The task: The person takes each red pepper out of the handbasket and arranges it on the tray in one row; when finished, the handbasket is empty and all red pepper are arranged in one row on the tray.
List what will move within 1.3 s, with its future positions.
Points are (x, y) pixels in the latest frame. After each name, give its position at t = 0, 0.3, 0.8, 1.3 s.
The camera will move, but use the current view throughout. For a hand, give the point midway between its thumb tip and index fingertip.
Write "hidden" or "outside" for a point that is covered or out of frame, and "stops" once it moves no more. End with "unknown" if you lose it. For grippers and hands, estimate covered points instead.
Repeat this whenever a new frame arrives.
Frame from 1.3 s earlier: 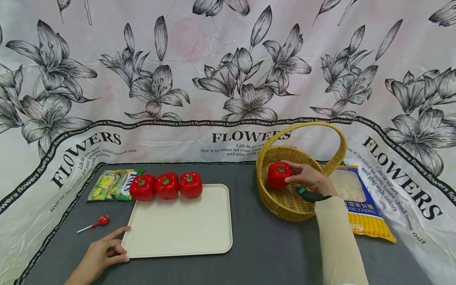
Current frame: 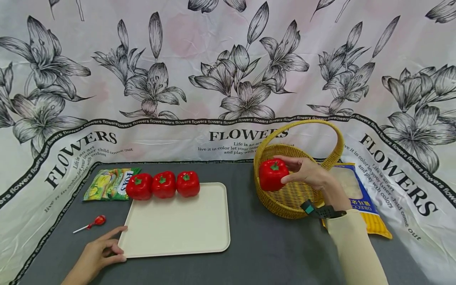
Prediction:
red bell pepper: (273, 175) (264, 178) (245, 180) (228, 181)
right hand: (280, 168) (270, 170) (250, 173) (234, 175)

